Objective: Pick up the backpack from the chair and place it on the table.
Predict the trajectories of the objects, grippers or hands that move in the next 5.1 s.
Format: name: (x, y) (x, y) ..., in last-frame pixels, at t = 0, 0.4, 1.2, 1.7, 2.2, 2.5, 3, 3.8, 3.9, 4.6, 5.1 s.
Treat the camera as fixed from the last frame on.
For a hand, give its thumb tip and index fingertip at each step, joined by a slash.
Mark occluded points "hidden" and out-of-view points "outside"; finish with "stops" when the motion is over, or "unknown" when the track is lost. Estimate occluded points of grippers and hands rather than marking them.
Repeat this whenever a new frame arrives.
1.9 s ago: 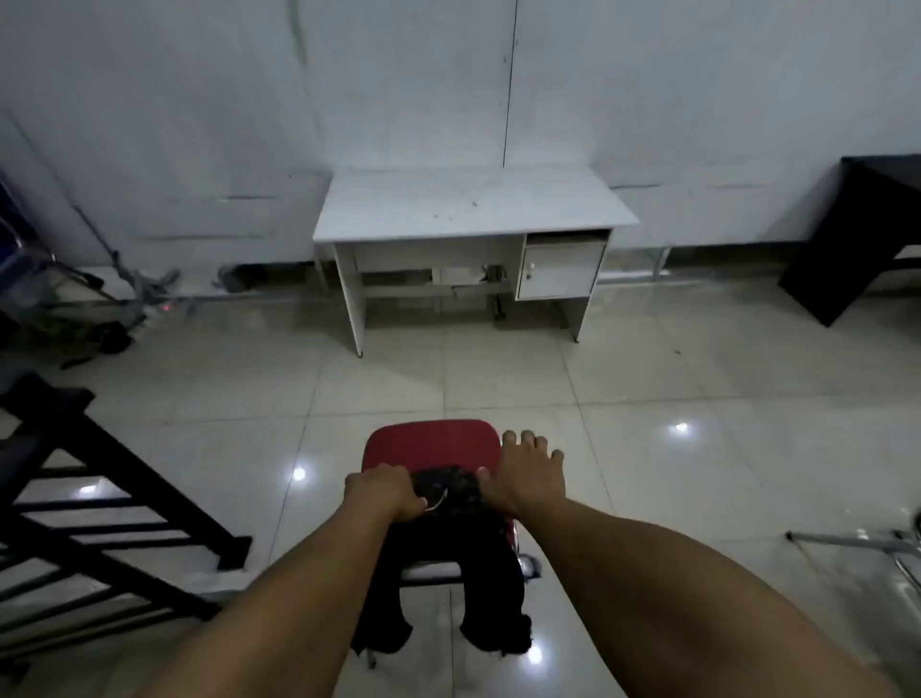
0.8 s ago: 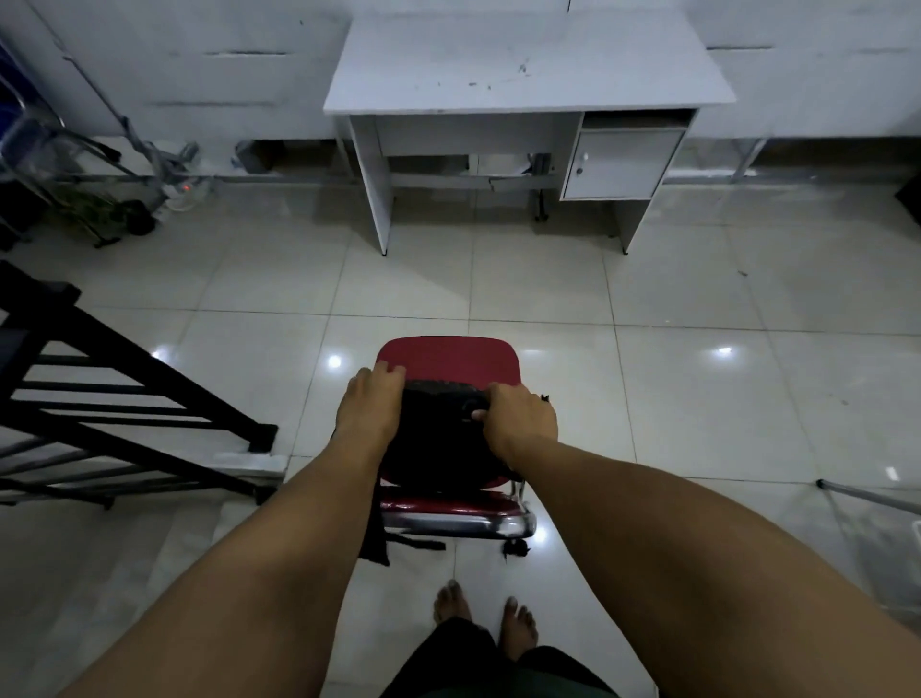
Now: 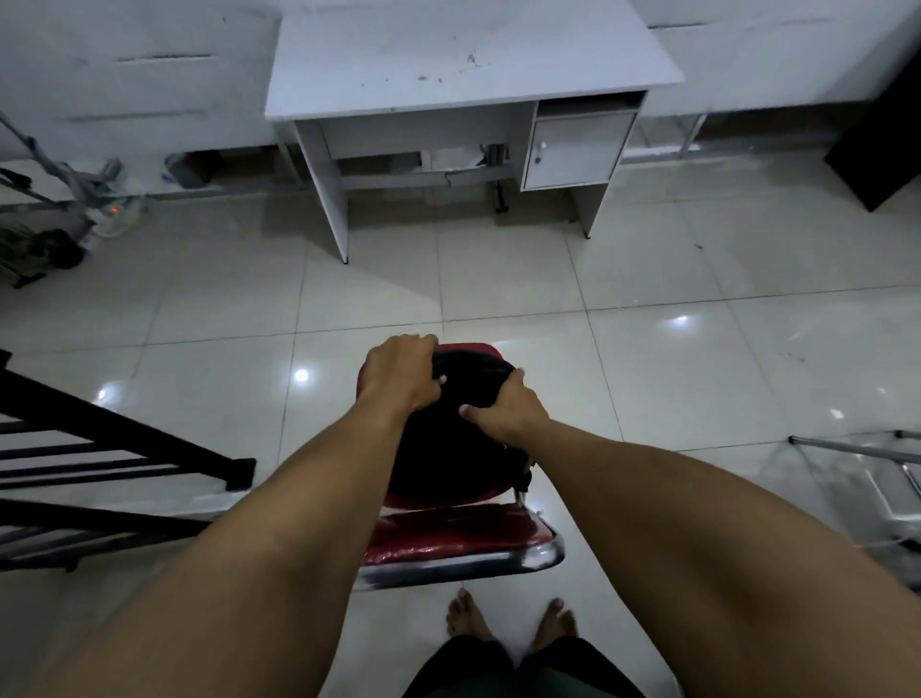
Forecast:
black Nike backpack: (453, 432) (494, 406) (635, 244) (647, 171) (629, 35) outside outside (561, 8) (559, 10) (551, 24) (556, 8)
left hand: (443, 375)/(429, 353) (549, 315)/(532, 307) (666, 134)/(656, 88) (705, 25)/(691, 11) outside outside outside outside outside outside outside
right hand: (461, 407)/(519, 366) (499, 359)/(565, 307) (773, 130)/(747, 106) (776, 19)/outside outside outside outside outside outside outside outside

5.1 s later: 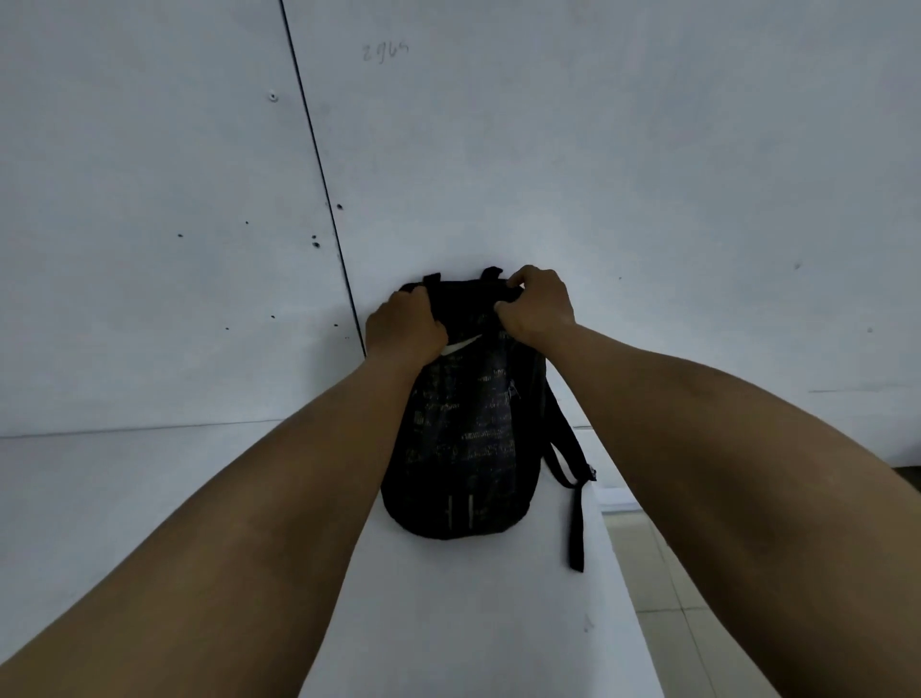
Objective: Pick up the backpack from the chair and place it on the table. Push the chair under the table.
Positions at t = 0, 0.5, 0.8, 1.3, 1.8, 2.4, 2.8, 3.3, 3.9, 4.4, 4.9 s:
black Nike backpack: (465, 413) (462, 440) stops
left hand: (433, 321)/(424, 311) (394, 461)/(382, 462) outside outside unknown
right hand: (504, 307)/(508, 285) (465, 471)/(469, 479) outside outside unknown

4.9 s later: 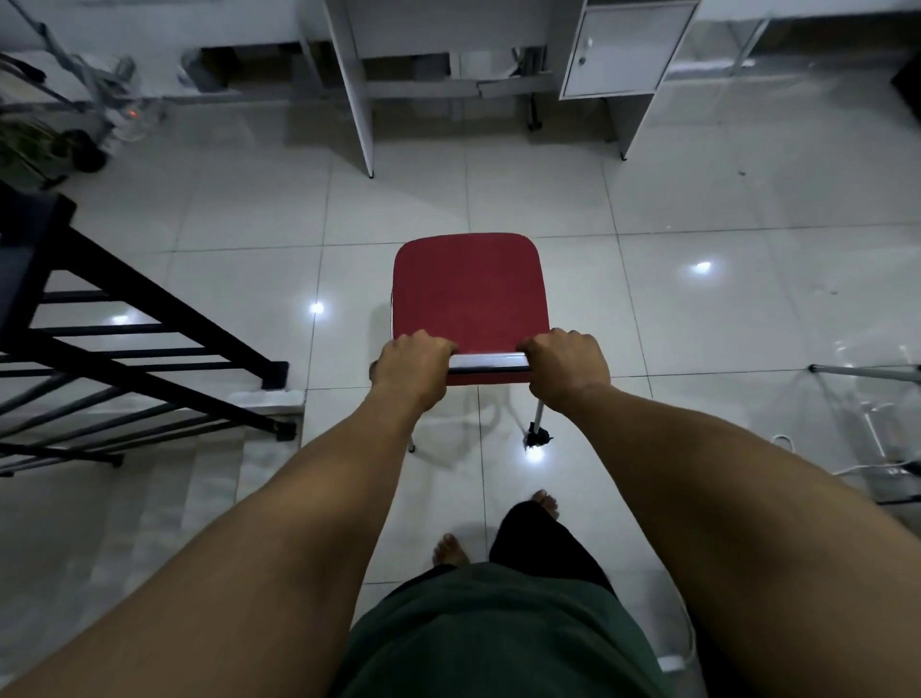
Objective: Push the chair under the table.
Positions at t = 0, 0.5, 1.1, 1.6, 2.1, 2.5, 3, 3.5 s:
red chair with chrome frame: (471, 314) (471, 260) (466, 199) (465, 155) (467, 112) (463, 75) (468, 71) (469, 80)
left hand: (431, 376)/(453, 358) (445, 278)/(462, 261) (432, 178)/(443, 165) (427, 112)/(442, 105) (441, 50)/(455, 46) (439, 5)/outside outside outside
right hand: (549, 373)/(530, 370) (548, 267)/(533, 265) (516, 167)/(505, 169) (508, 102)/(497, 105) (516, 39)/(506, 41) outside outside outside

